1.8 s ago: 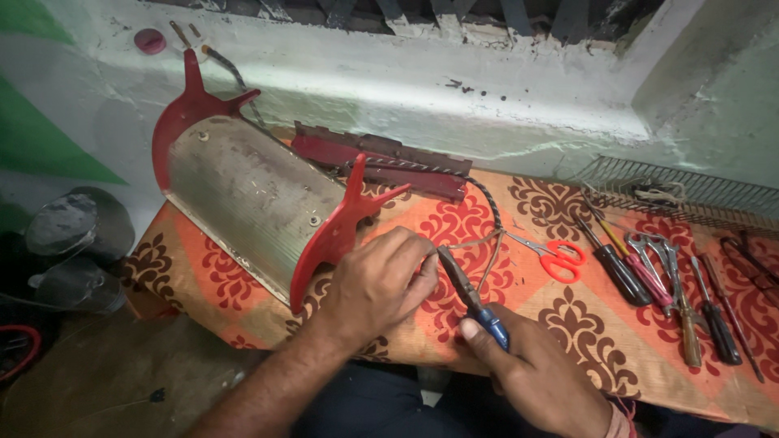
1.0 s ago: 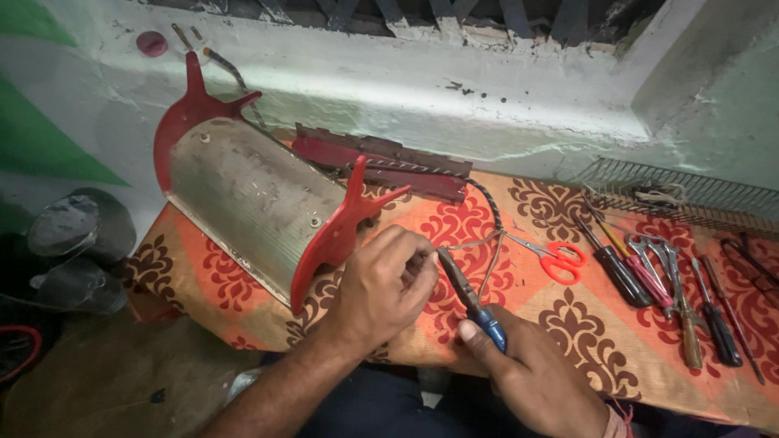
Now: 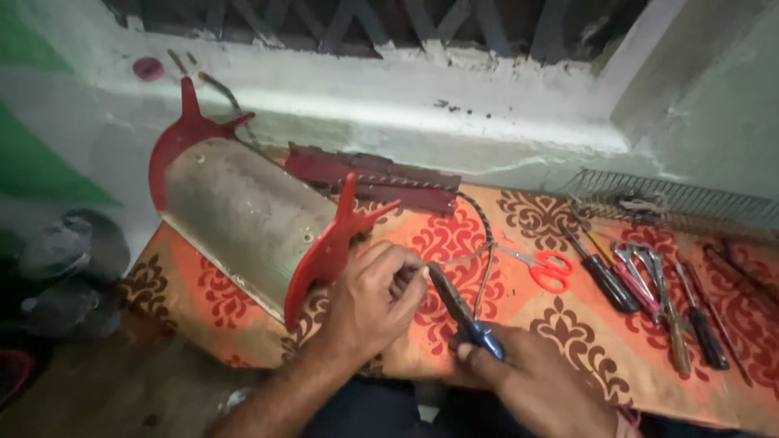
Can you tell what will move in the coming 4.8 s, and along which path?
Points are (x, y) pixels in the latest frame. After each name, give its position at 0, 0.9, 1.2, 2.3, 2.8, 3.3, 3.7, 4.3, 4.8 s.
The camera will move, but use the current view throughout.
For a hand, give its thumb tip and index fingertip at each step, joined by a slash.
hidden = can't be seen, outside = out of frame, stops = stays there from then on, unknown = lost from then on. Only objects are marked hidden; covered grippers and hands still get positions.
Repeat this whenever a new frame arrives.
blue-handled pliers: (469, 324) (471, 331) (471, 336) (545, 251) stops
left hand: (422, 272)/(415, 267) (427, 279)/(421, 275) (426, 278)/(419, 277) (415, 297)/(415, 287) (418, 309)/(422, 298) (415, 268)/(415, 246) (415, 264)/(413, 248) (415, 263)/(414, 250) (418, 266)/(418, 253)
right hand: (457, 349)/(464, 359) (476, 358)/(488, 369) (488, 367)/(482, 366) (510, 287)/(499, 267) (475, 321)/(462, 310) (447, 259)/(446, 255) (448, 261)/(445, 251) (435, 267)/(437, 248) (433, 269)/(437, 257)

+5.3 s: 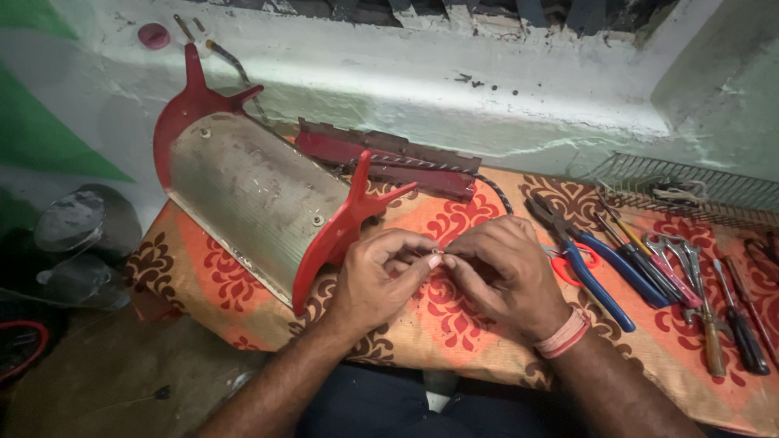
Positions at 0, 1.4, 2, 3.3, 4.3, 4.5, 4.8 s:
left hand: (434, 260)/(433, 246) (438, 260)/(439, 249) (442, 267)/(443, 254) (442, 266)/(440, 256) (441, 270)/(439, 261) (444, 273)/(440, 264) (442, 275)/(439, 268)
right hand: (451, 263)/(453, 252) (458, 267)/(463, 246) (456, 265)/(459, 255) (453, 270)/(456, 261) (530, 324)/(508, 313) (531, 339)/(506, 326) (499, 315)/(487, 304)

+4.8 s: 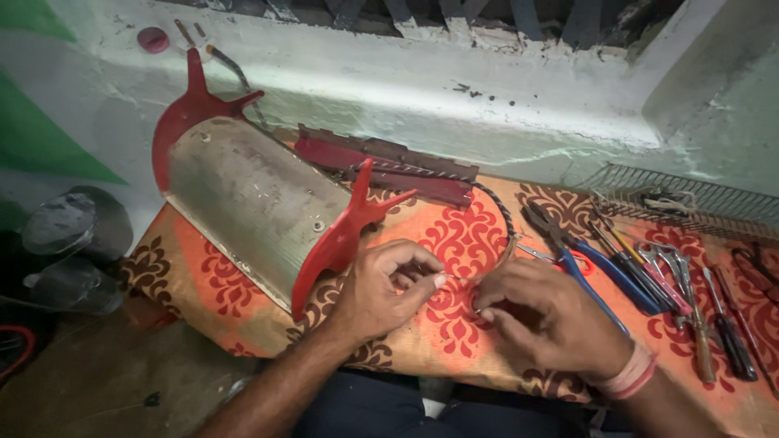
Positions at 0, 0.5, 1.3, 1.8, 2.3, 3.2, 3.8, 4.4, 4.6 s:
blue-handled pliers: (575, 255) (575, 255) (575, 255) (584, 254) (616, 250) (677, 254) outside outside outside
left hand: (439, 280)/(436, 273) (441, 283)/(439, 273) (444, 281)/(444, 271) (462, 292)/(460, 278) (523, 231)/(514, 268) (600, 257)/(616, 258) (651, 357)/(659, 335) (603, 343)/(613, 335) (608, 349)/(619, 339)
right hand: (495, 320)/(483, 309) (521, 292)/(519, 278) (628, 265)/(630, 252) (602, 253)/(612, 252) (625, 254)/(624, 237) (610, 302)/(641, 249) outside outside (703, 318)/(723, 291)

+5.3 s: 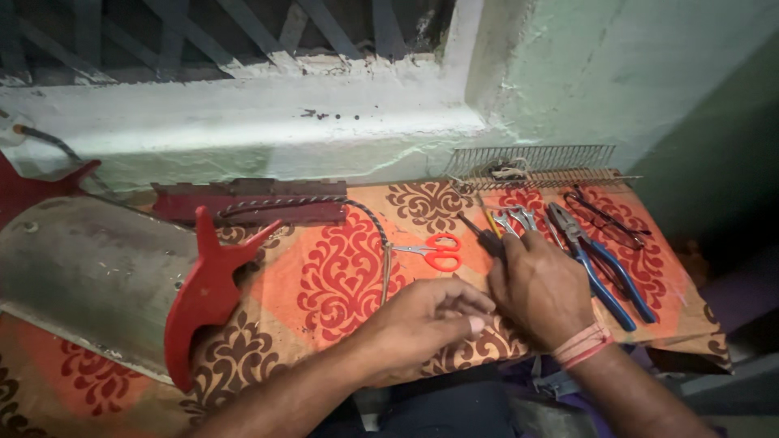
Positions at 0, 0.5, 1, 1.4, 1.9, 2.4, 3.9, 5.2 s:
braided power cord with plug: (370, 215) (370, 215) (370, 215) (370, 215) (370, 215) (370, 215) (370, 215) (354, 217)
orange-handled scissors: (435, 252) (443, 253) (452, 255) (447, 252) (494, 243) (599, 240) (569, 237) (542, 245)
bunch of black and pink-yellow screwdrivers: (492, 240) (545, 238) (605, 265) (579, 275) stops
left hand: (482, 322)/(493, 312) (460, 259)/(471, 239) (441, 256)/(454, 231) (456, 263)/(457, 232) (491, 236)/(516, 219) (521, 240)/(540, 215) (477, 321)/(485, 292) (326, 344)/(324, 326)
right hand: (496, 260)/(510, 245) (554, 266)/(565, 241) (611, 278)/(632, 261) (567, 278)/(583, 260) (539, 279)/(553, 259) (604, 252)/(617, 248) (530, 264)/(544, 265) (381, 301)/(360, 292)

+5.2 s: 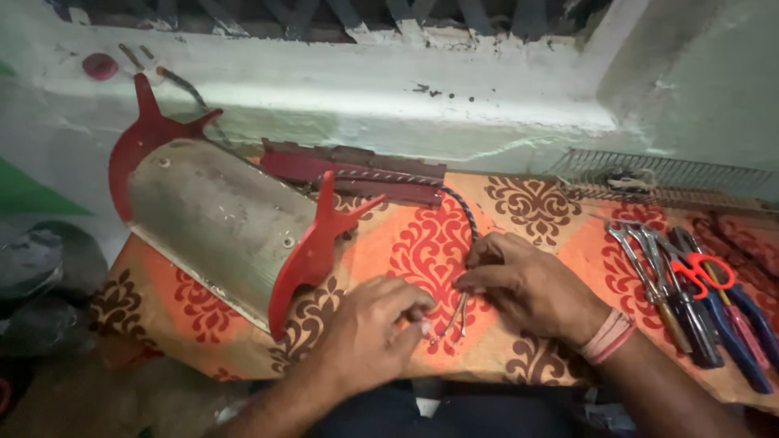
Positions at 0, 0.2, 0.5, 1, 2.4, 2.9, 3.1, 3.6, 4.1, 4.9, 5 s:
metal heater reflector body with red ends: (217, 225) (217, 225) (217, 225) (217, 225) (247, 240) (263, 252) (266, 255) (265, 260) (236, 253) (190, 266) (193, 273)
maroon heater cover panel: (353, 174) (353, 174) (353, 174) (327, 169) (325, 157) (333, 167) (343, 173) (350, 161) (355, 145) (352, 143) (352, 156)
braided power cord with plug: (463, 204) (457, 204) (462, 207) (370, 172) (352, 160) (369, 174) (381, 190) (393, 181) (397, 165) (393, 151) (390, 165)
left hand: (422, 328)/(422, 309) (433, 334)/(434, 312) (430, 333)/(431, 313) (201, 188)/(192, 163) (131, 124)/(164, 149) (127, 148)/(166, 159) (117, 151)/(154, 155) (118, 153)/(151, 153) (55, 152)/(105, 150) (8, 185)/(57, 184) (14, 189)/(58, 188)
right hand: (481, 296)/(461, 283) (477, 298)/(461, 284) (480, 297)/(457, 276) (398, 195)/(401, 145) (386, 201)/(386, 138) (395, 209)/(400, 146) (408, 215)/(409, 155) (413, 209)/(419, 153) (418, 194)/(429, 139) (418, 184)/(419, 129) (412, 196)/(413, 141)

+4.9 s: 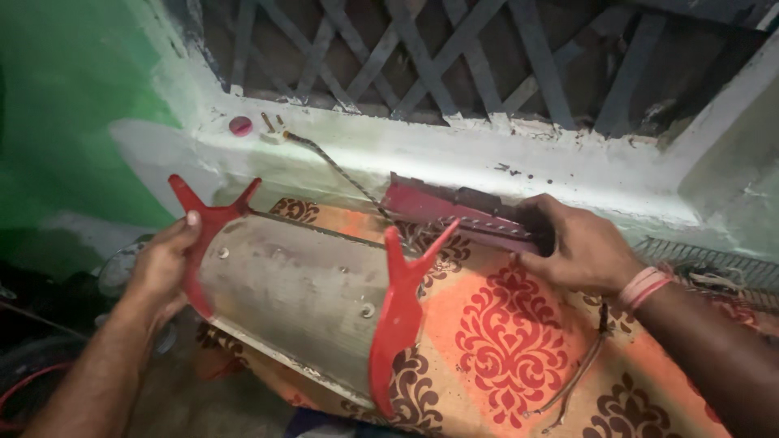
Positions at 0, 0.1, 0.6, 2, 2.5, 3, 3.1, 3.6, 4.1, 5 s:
metal heater reflector body with red ends: (296, 298) (297, 305) (280, 312) (478, 315) (519, 327) (381, 257) (346, 240) (245, 210) (248, 232) (260, 231)
maroon heater cover panel: (463, 215) (458, 226) (445, 242) hidden hidden hidden hidden (368, 260) stops
braided power cord with plug: (497, 226) (490, 238) (477, 253) (514, 281) stops
left hand: (192, 213)/(216, 215) (195, 217)/(215, 218) (170, 220)/(196, 221) (356, 221)/(366, 231) (391, 232)/(400, 243) (241, 200)/(267, 197) (194, 185)/(233, 185) (72, 181)/(151, 205) (135, 191)/(165, 212) (130, 185)/(153, 196)
right hand: (517, 260)/(521, 209) (508, 269)/(512, 218) (494, 284)/(502, 239) (624, 351)/(635, 281) (683, 332)/(655, 298) (503, 231)/(496, 200) (455, 226)/(463, 170) (326, 273)/(315, 166) (342, 298)/(323, 219) (350, 300)/(347, 208)

